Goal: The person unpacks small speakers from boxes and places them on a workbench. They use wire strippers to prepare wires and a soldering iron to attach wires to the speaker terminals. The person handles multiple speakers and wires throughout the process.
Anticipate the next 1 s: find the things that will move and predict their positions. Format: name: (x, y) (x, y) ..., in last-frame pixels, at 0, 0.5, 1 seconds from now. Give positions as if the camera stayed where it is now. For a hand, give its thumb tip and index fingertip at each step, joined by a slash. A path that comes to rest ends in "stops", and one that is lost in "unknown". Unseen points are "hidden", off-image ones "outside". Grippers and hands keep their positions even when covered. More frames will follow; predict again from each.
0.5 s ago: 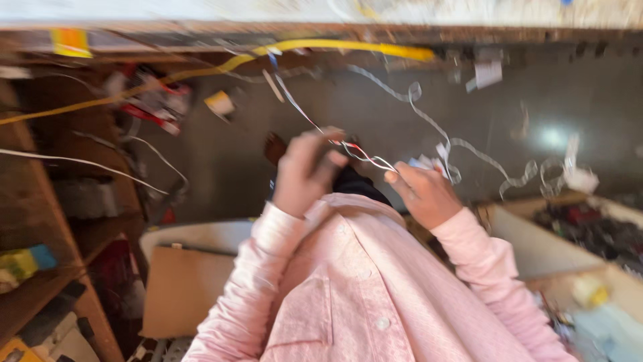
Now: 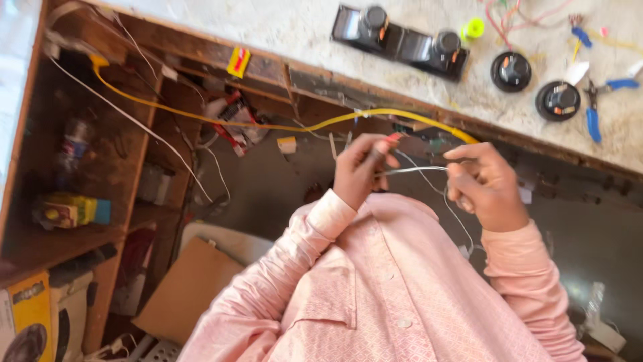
thin white and red wire: (414, 169) (387, 76) (362, 83)
left hand: (382, 150)/(390, 144) (336, 62)/(345, 45) (342, 28)/(355, 19)
right hand: (454, 169)/(452, 160) (424, 40)/(416, 45) (393, 36)/(394, 28)

